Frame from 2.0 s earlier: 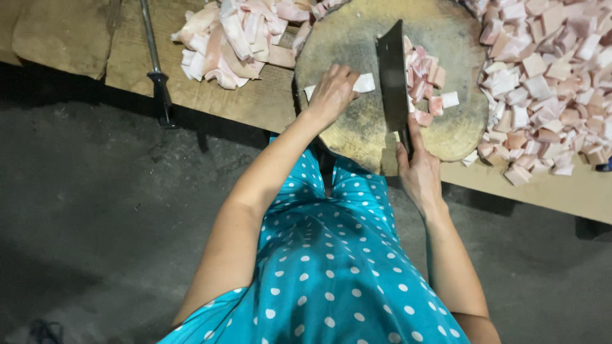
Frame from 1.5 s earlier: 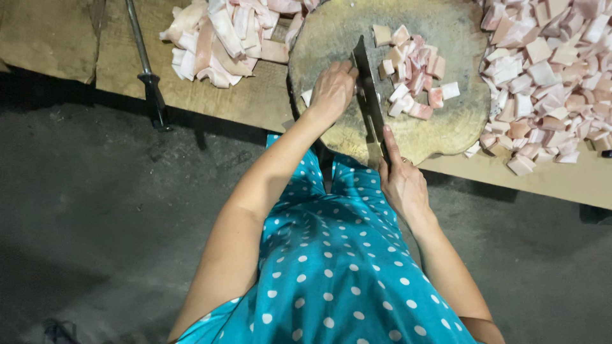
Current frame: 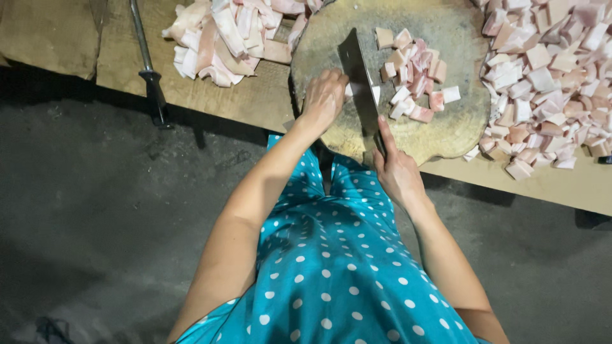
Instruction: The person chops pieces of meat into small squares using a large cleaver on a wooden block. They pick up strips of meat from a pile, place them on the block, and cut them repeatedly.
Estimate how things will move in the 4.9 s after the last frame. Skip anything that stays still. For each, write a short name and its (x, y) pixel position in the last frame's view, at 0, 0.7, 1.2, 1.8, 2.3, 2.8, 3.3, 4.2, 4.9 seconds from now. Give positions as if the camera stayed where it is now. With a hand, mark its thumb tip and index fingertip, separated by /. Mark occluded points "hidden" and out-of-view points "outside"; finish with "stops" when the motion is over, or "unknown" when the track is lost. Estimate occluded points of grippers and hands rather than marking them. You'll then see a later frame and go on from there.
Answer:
large steel cleaver: (361, 86) (362, 58) (362, 87) (350, 54) (367, 62) (360, 88) (351, 51) (352, 95) (336, 46)
left hand: (344, 91)/(346, 82) (330, 112)/(327, 81) (340, 81)/(346, 70) (344, 101)/(347, 82) (316, 99)/(314, 64) (342, 84)/(343, 74) (344, 94)/(350, 76) (333, 83)/(335, 79) (343, 92)/(343, 89)
right hand: (374, 152)/(386, 115) (378, 118)/(389, 81) (380, 156)/(388, 120) (369, 129)/(378, 87) (381, 121)/(395, 83) (377, 156)/(387, 121) (366, 121)/(378, 82) (375, 164)/(381, 126) (360, 119)/(368, 78)

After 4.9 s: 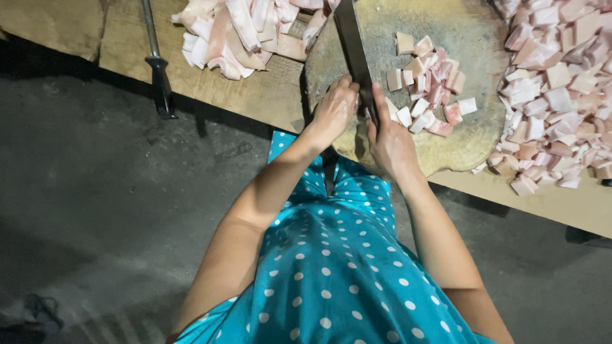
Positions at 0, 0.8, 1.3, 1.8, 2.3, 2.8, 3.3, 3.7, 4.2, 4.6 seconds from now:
large steel cleaver: (354, 50) (394, 49) (398, 78) (407, 87) (400, 84) (380, 96) (419, 88) (404, 91) (394, 81) (389, 50)
white strip of pork fat: (352, 99) (356, 72) hidden hidden hidden hidden hidden hidden hidden hidden
long pork fat strip with tan skin: (290, 47) (290, 35) (296, 26) (355, 82) (349, 92) (333, 85) (360, 93) (358, 89) (356, 98) (356, 88)
left hand: (355, 96)/(355, 93) (270, 28)/(277, 10) (293, 47)/(291, 29) (348, 79)/(345, 71) (364, 91)/(363, 78) (340, 93)/(329, 68) (347, 103)/(353, 79) (372, 91)/(375, 76) (372, 93)/(375, 87) (368, 103)/(373, 79)
right hand: (371, 124)/(383, 84) (395, 123)/(414, 90) (403, 138)/(423, 109) (406, 151)/(429, 122) (399, 156)/(418, 124) (386, 170)/(404, 137) (416, 153)/(441, 123) (404, 168)/(422, 137) (397, 155)/(414, 118) (395, 115)/(413, 77)

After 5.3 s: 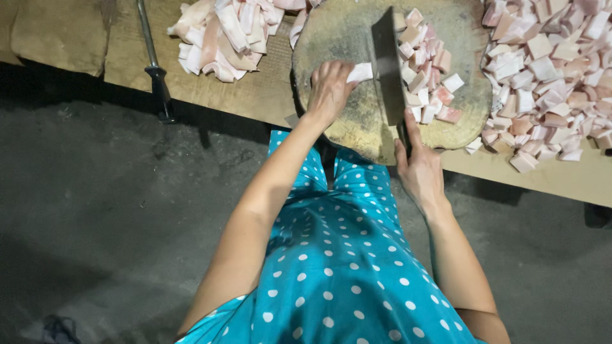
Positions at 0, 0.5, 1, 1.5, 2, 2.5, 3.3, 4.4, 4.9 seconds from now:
large steel cleaver: (388, 70) (366, 79) (366, 41) (379, 68) (364, 70) (356, 40) (368, 94) (372, 52) (363, 91)
left hand: (353, 85)/(354, 65) (353, 89)/(353, 70) (354, 90)/(355, 64) (343, 86)/(345, 61) (346, 82)/(351, 71) (344, 92)/(349, 68) (347, 74)/(347, 70) (343, 94)/(340, 65) (343, 76)/(345, 71)
right hand: (397, 143)/(411, 108) (379, 151)/(392, 111) (377, 99)/(392, 56) (390, 139)/(403, 103) (379, 144)/(390, 102) (371, 99)/(382, 56) (385, 160)/(393, 123) (386, 125)/(398, 88) (380, 160)/(389, 125)

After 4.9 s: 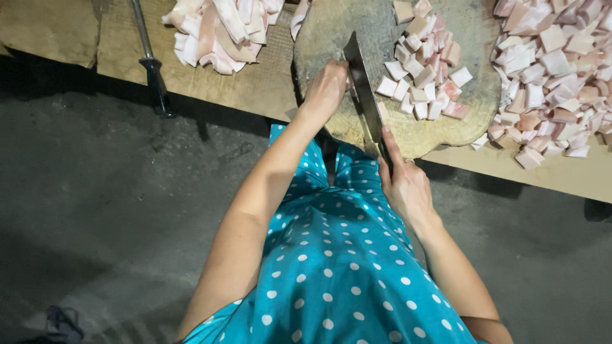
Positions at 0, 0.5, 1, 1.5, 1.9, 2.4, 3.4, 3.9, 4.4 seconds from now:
large steel cleaver: (363, 91) (354, 50) (365, 38) (421, 38) (385, 59) (396, 42) (391, 56) (370, 80) (365, 46)
long pork fat strip with tan skin: (341, 79) (346, 84) (348, 78) (375, 56) hidden hidden hidden hidden hidden
pink pork strip with pointed end: (299, 18) (299, 18) (299, 18) (299, 18) (299, 18) (296, 8) (338, 71) (331, 70) (331, 74)
left hand: (343, 74)/(345, 69) (351, 93)/(347, 75) (349, 90)/(350, 65) (335, 68)/(344, 42) (277, 13)/(274, 1) (307, 11)/(303, 2) (361, 79)/(361, 61) (353, 74)/(353, 60) (356, 83)/(357, 61)
right hand: (380, 162)/(390, 127) (371, 131)/(384, 85) (385, 104)/(399, 63) (420, 124)/(444, 90) (397, 128)/(411, 96) (400, 109)/(420, 73) (394, 124)/(413, 86) (381, 151)/(390, 113) (378, 123)/(390, 80)

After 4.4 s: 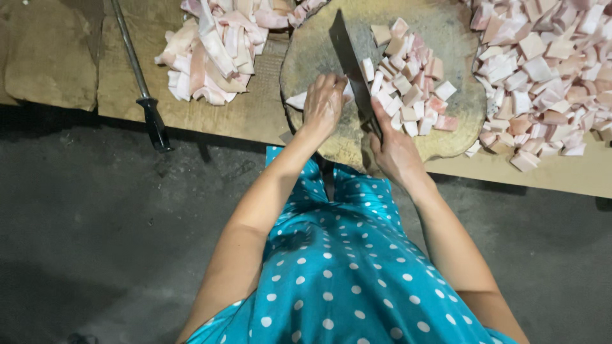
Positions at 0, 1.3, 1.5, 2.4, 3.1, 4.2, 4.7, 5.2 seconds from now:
large steel cleaver: (351, 67) (351, 94) (349, 82) (348, 54) (338, 81) (392, 37) (337, 99) (351, 73)
left hand: (347, 100)/(346, 80) (336, 90)/(335, 81) (335, 97)/(334, 86) (328, 100)/(325, 79) (331, 101)/(326, 81) (321, 104)/(308, 81) (318, 105)/(318, 98) (325, 88)/(325, 88)
right hand: (371, 137)/(378, 96) (375, 162)/(381, 124) (373, 151)/(378, 110) (373, 121)/(377, 83) (369, 147)/(370, 106) (405, 100)/(420, 59) (367, 161)/(365, 125) (377, 133)/(385, 97)

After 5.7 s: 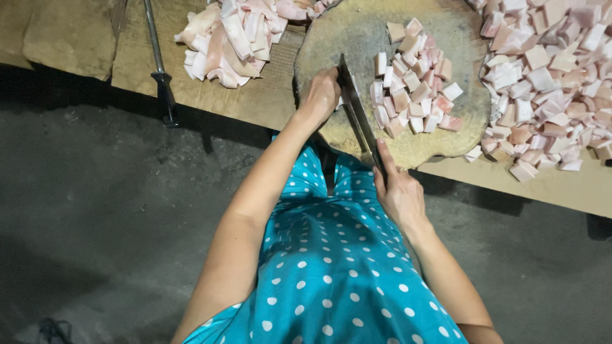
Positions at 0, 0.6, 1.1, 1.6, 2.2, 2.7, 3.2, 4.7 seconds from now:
large steel cleaver: (355, 110) (344, 70) (346, 41) (377, 69) (358, 108) (346, 61) (351, 61) (351, 88)
left hand: (335, 81)/(337, 76) (341, 88)/(338, 83) (340, 91)/(343, 76) (339, 93)/(337, 82) (338, 86)/(339, 84) (337, 90)/(342, 82) (335, 95)/(337, 76) (343, 103)/(341, 100)
right hand: (375, 171)/(384, 139) (363, 139)/(370, 96) (364, 95)/(375, 53) (390, 142)/(404, 109) (375, 172)/(383, 136) (365, 130)/(373, 89) (369, 123)/(380, 84) (371, 155)/(380, 116)

